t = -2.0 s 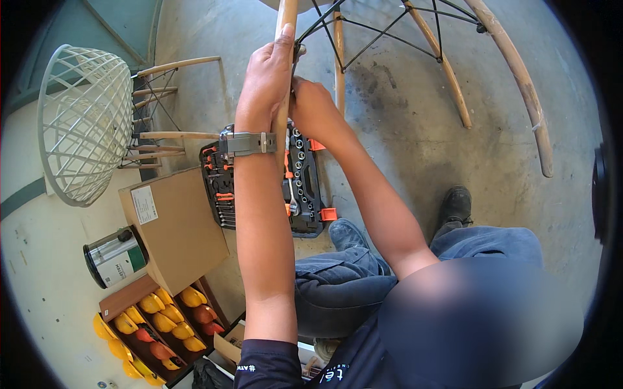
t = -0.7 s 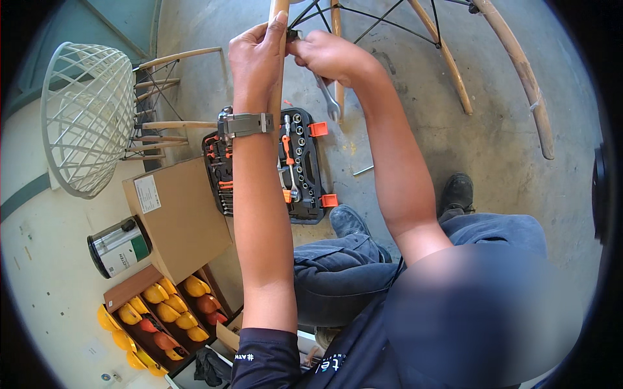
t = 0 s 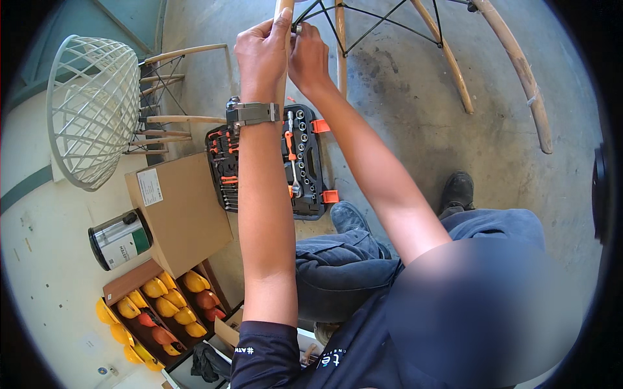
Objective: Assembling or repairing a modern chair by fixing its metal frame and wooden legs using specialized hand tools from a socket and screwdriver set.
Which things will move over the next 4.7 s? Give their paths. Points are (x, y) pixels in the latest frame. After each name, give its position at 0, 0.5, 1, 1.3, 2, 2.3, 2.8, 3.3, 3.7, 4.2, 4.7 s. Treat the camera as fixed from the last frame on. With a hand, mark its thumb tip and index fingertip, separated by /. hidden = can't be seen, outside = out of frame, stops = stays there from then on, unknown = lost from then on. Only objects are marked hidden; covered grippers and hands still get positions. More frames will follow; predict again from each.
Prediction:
white lattice chair with wooden legs: (378, 10) (377, 10) (378, 18) outside outside outside outside outside outside outside outside
silver open-end wrench: (296, 35) (311, 41) (313, 71) (324, 67) (347, 58) (355, 54) (346, 54) hidden hidden hidden hidden
left hand: (291, 12)/(283, 28) (283, 15)/(279, 28) (283, 21)/(282, 30) (297, 16)/(288, 33) (320, 14)/(308, 23) (318, 10)/(308, 16) (325, 6)/(311, 15) (319, 13)/(308, 20) (320, 17)/(307, 24) (314, 28)/(302, 32) (316, 15)/(305, 21)
right hand: (287, 38)/(291, 35) (306, 38)/(305, 50) (288, 59)/(306, 76) (292, 54)/(301, 47) (324, 31)/(336, 48) (317, 30)/(335, 41) (307, 26)/(325, 41) (307, 40)/(308, 29) (306, 41)/(310, 32) (294, 55)/(300, 43) (319, 37)/(327, 34)

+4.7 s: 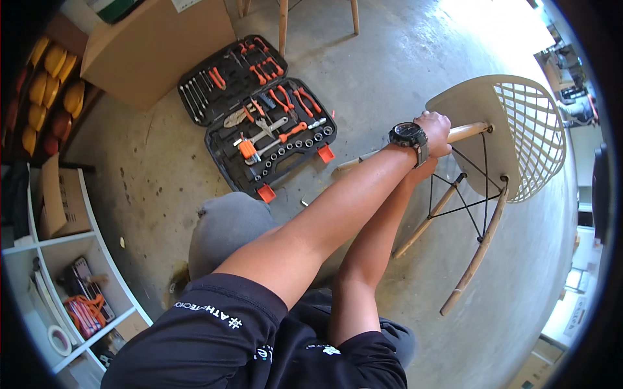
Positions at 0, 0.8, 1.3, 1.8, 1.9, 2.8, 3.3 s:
right hand: (417, 141)/(418, 143) (446, 158)/(439, 171) (430, 147)/(424, 149) (418, 142)/(410, 140) (419, 144)/(411, 140) (450, 149)/(436, 160) (448, 152)/(441, 168)

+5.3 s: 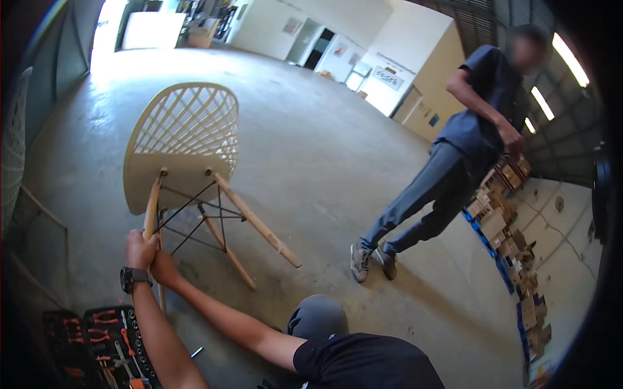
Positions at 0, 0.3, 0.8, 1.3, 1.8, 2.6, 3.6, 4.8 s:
silver open-end wrench: hidden hidden hidden (167, 227) (179, 233) (177, 230) (164, 228) (172, 246)
left hand: (158, 236)/(148, 234) (159, 229)/(146, 232) (166, 226)/(152, 227) (156, 231)/(142, 228) (158, 228)/(146, 226) (163, 224)/(148, 225) (153, 216)/(149, 232) (153, 234)/(147, 250)
right hand: (158, 244)/(159, 245) (157, 253)/(160, 256) (174, 247)/(178, 254) (163, 231)/(173, 237) (175, 241)/(185, 244) (168, 227)/(170, 238) (158, 235)/(159, 238) (161, 249)/(158, 249)

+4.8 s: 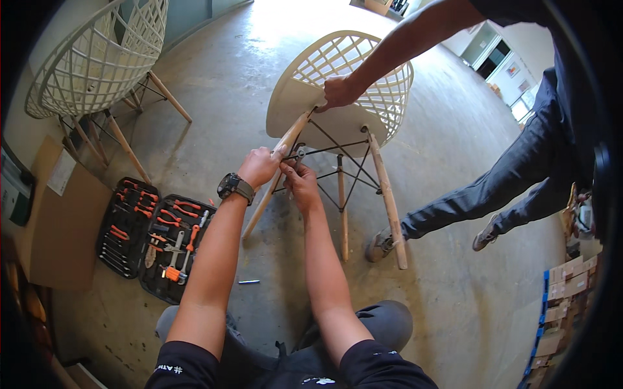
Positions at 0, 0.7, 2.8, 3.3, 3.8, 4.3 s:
silver open-end wrench: (296, 167) (296, 169) (311, 145) (295, 170) (273, 179) (369, 165)
left hand: (283, 149)/(269, 161) (286, 148)/(274, 161) (273, 153)/(270, 157) (290, 160)/(284, 157) (277, 145)/(264, 157) (293, 162)/(280, 166)
right hand: (284, 165)/(281, 164) (286, 168)/(283, 166) (304, 138)/(301, 144) (289, 172)/(285, 166) (280, 162)/(271, 172) (368, 163)/(370, 164)

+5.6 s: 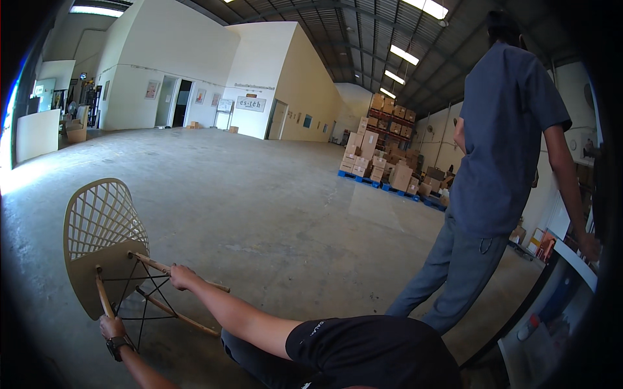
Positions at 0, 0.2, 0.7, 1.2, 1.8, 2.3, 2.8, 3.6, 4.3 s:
silver open-end wrench: hidden hidden hidden hidden hidden hidden (150, 273) (143, 293) (136, 310)
left hand: (116, 319)/(107, 320) (116, 321)/(106, 322) (114, 319)/(107, 321) (116, 316)/(110, 319) (116, 317)/(108, 319) (120, 319)/(118, 321) (122, 316)/(115, 323) (111, 331)/(104, 337) (114, 306)/(121, 314)
right hand: (171, 277)/(175, 268) (169, 281)/(171, 270) (169, 271)/(173, 257) (176, 283)/(177, 267) (176, 284)/(177, 269) (178, 284)/(180, 285) (150, 279)/(148, 260) (141, 298)/(135, 283) (126, 314)/(125, 316)

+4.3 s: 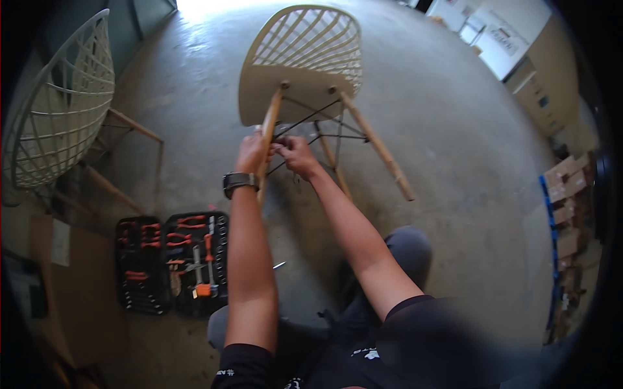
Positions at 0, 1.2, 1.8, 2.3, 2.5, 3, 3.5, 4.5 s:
silver open-end wrench: (286, 148) (244, 165) (248, 159) (284, 165) (268, 167) (244, 166) (241, 163) (297, 140)
left hand: (262, 132)/(265, 143) (247, 134)/(242, 145) stops
right hand: (271, 145)/(268, 146) (242, 158)/(238, 154) (236, 165)/(239, 164) (282, 155)/(271, 161) (270, 160)/(263, 165) (236, 172)/(239, 172) (235, 169)/(238, 167) (297, 127)/(280, 138)

